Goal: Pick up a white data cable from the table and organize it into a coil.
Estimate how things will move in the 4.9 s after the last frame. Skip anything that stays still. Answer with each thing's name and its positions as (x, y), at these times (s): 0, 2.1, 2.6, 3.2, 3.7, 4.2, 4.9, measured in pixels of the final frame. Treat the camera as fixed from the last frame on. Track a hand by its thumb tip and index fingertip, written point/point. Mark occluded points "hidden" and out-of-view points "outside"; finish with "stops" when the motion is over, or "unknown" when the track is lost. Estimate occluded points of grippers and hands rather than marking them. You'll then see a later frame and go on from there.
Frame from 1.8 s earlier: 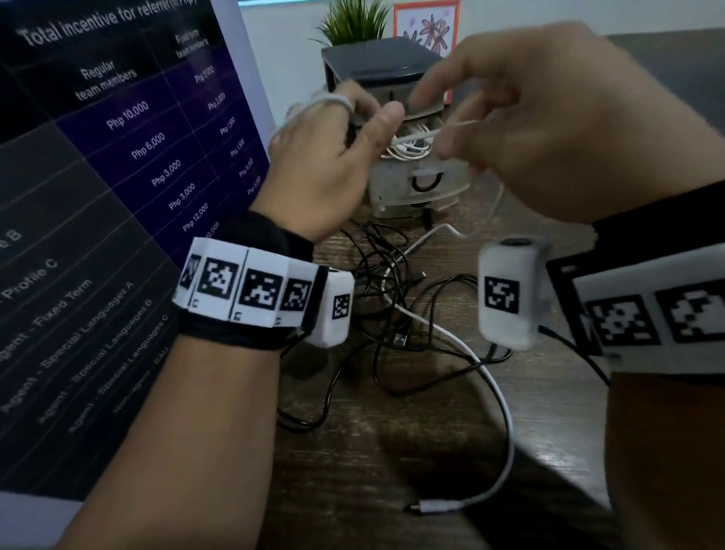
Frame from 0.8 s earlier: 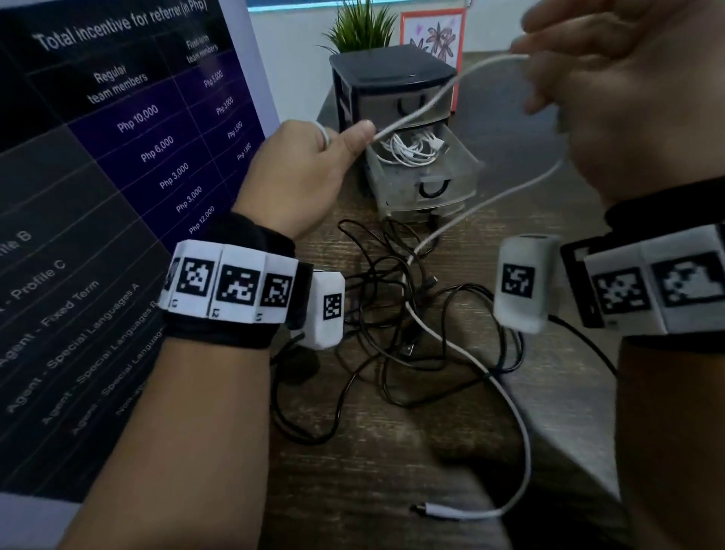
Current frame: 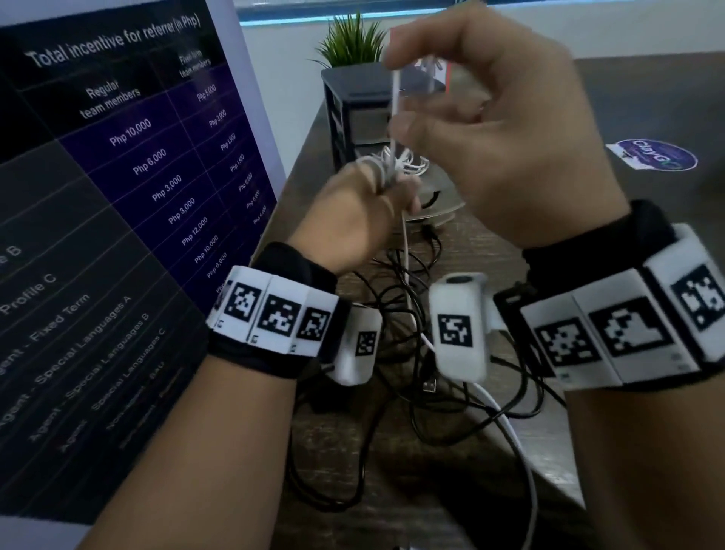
white data cable: (397, 170) (511, 68) (482, 75) (328, 148) (365, 111) (427, 177) (399, 91)
left hand: (420, 179)/(422, 219) (369, 248)/(357, 238) (381, 229)/(369, 208) (470, 250)/(446, 266) (330, 100)/(354, 102) (406, 192)/(403, 220) (414, 123)/(405, 202)
right hand: (396, 118)/(398, 61) outside/(649, 55) (514, 128)/(519, 102) (366, 154)/(377, 143) (402, 180)/(395, 158) (538, 137)/(572, 62) (450, 53)/(436, 38)

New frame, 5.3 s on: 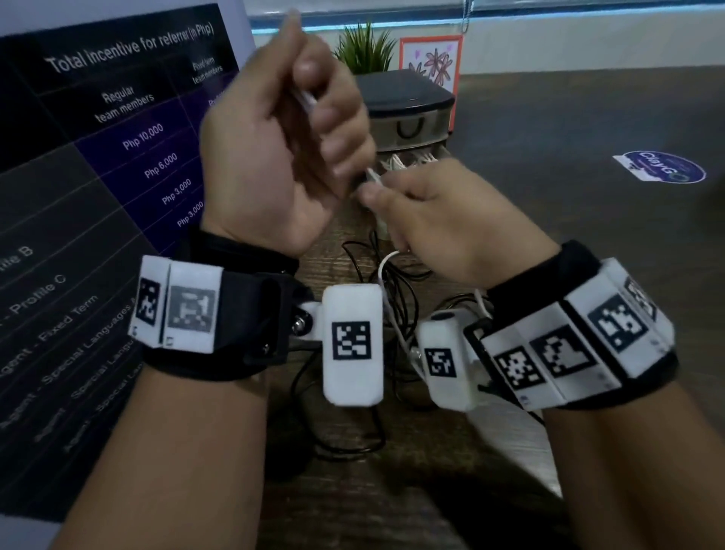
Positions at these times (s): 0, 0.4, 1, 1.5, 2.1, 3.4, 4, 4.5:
white data cable: (372, 176) (340, 167) (439, 102) (287, 104) (429, 141) (266, 95) (367, 148) (281, 84)
left hand: (300, 34)/(318, 90) (310, 58)/(334, 99) (420, 116)/(363, 218) (313, 50)/(299, 136) (389, 138)/(346, 197) (316, 99)/(333, 130) (410, 92)/(341, 174) (333, 76)/(342, 147)
right hand: (361, 189)/(387, 234) (382, 209)/(375, 162) (459, 72)/(479, 43) (489, 154)/(500, 19) (483, 159)/(485, 96) (361, 209)/(367, 226) (395, 107)/(380, 124) (356, 208)/(373, 234)

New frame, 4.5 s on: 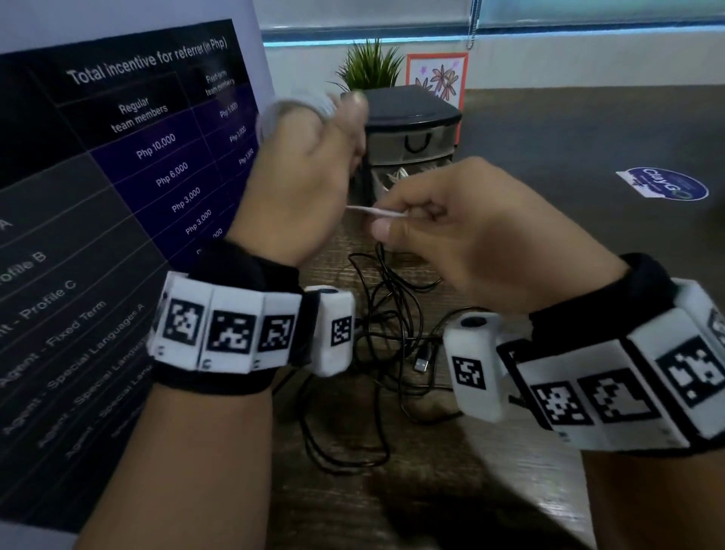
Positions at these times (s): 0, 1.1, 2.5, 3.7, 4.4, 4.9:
white data cable: (300, 104) (413, 214) (401, 188) (415, 194) (414, 166) (433, 160)
left hand: (349, 96)/(357, 164) (422, 121)/(382, 208) (374, 97)/(369, 166) (403, 123)/(393, 190) (364, 152)/(413, 147) (382, 148)/(400, 129)
right hand: (369, 223)/(385, 249) (390, 162)/(409, 178) (402, 175)/(403, 125) (408, 215)/(387, 148) (435, 173)/(424, 149) (463, 163)/(450, 142)

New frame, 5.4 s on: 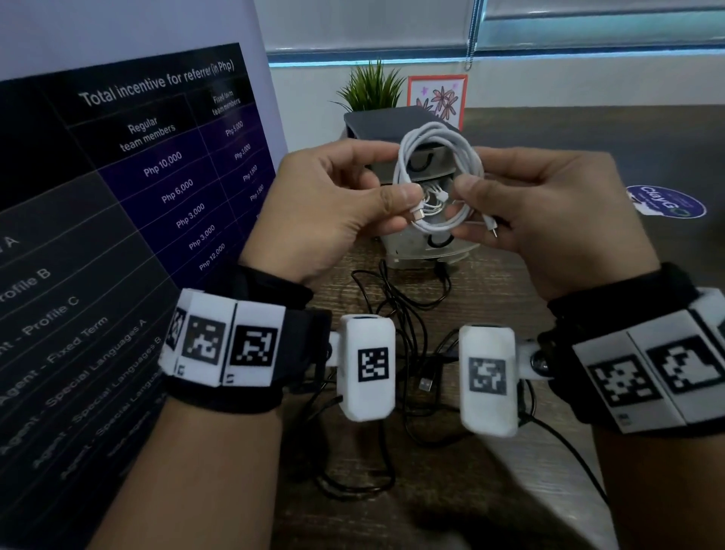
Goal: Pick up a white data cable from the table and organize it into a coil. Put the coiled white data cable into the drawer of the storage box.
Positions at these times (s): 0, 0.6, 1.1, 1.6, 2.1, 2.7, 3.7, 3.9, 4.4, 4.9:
white data cable: (438, 178) (416, 179) (409, 178) (412, 176) (402, 169) (426, 173) (444, 210) (441, 212) (449, 169) (415, 209)
left hand: (419, 195)/(410, 156) (400, 195)/(401, 187) (394, 188)/(405, 175) (393, 184)/(409, 155) (392, 182)/(396, 192) (422, 199)/(418, 235) (403, 250)/(393, 247) (394, 237)/(381, 236) (405, 257)/(392, 235) (419, 280)/(398, 232)
right hand: (456, 180)/(452, 158) (430, 193)/(428, 167) (406, 214)/(421, 193) (409, 214)/(405, 197) (407, 198)/(394, 157) (441, 184)/(424, 145) (463, 206)/(449, 185) (458, 210)/(448, 188) (460, 164)/(452, 145) (429, 202)/(419, 194)

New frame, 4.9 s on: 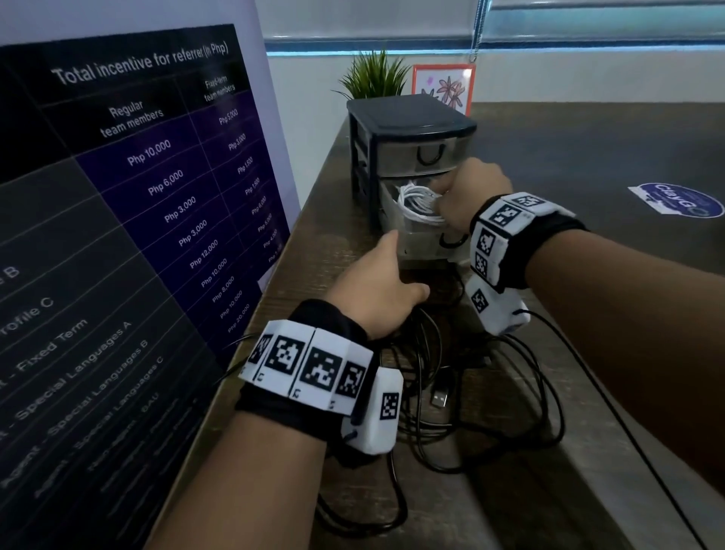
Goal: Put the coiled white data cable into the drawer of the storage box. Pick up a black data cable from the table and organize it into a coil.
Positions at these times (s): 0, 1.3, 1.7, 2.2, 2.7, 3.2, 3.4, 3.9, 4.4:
white data cable: (423, 204) (436, 213) stops
black data cable: (428, 374) (428, 374) (410, 389) (437, 377) (453, 371) (443, 343) (443, 341) (438, 391) (438, 377)
left hand: (431, 283)/(408, 229) (429, 230)/(422, 213) (413, 247)/(410, 244) (421, 250)/(428, 214) (422, 198)/(409, 240) (365, 260)/(359, 252) (361, 252)/(353, 248) (421, 223)/(438, 227) (398, 239)/(416, 237)
right hand: (440, 197)/(428, 189) (455, 142)/(433, 143) (415, 325)/(442, 335) (440, 253)/(453, 277) (465, 202)/(473, 219) (558, 156)/(562, 156) (585, 146)/(587, 143) (420, 215)/(418, 206) (628, 170)/(603, 119)

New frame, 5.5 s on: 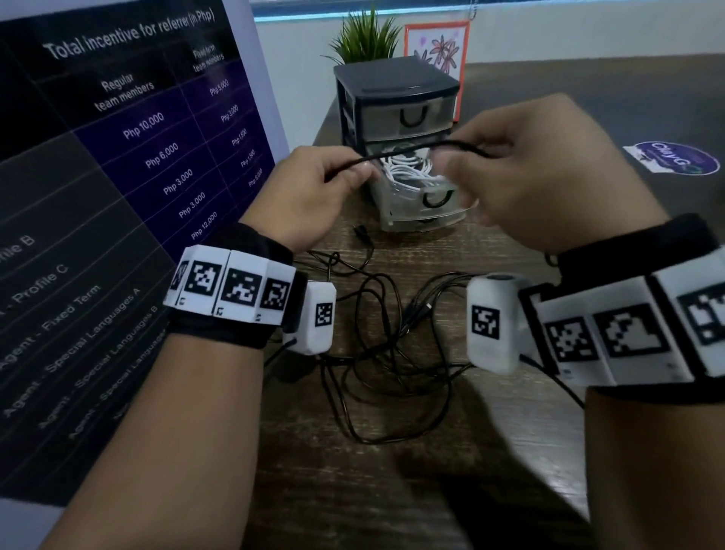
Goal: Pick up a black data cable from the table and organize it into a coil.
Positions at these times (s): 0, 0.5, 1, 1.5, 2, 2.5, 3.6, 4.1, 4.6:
black data cable: (391, 312) (403, 326) (393, 316) (402, 322) (396, 266) (395, 252) (355, 185) (382, 285) (384, 256)
left hand: (367, 165)/(381, 173) (446, 169)/(447, 123) (334, 184)/(365, 123) (456, 210)/(444, 193) (336, 129)/(356, 146) (315, 144)/(342, 151) (331, 80)/(356, 112) (371, 181)/(378, 182) (326, 145)/(338, 86)
right hand: (434, 150)/(439, 163) (443, 204)/(443, 172) (509, 133)/(491, 112) (388, 116)/(404, 146) (391, 222)/(412, 165) (414, 203)/(401, 188) (408, 172)/(412, 195) (452, 145)/(494, 38) (507, 152)/(451, 120)

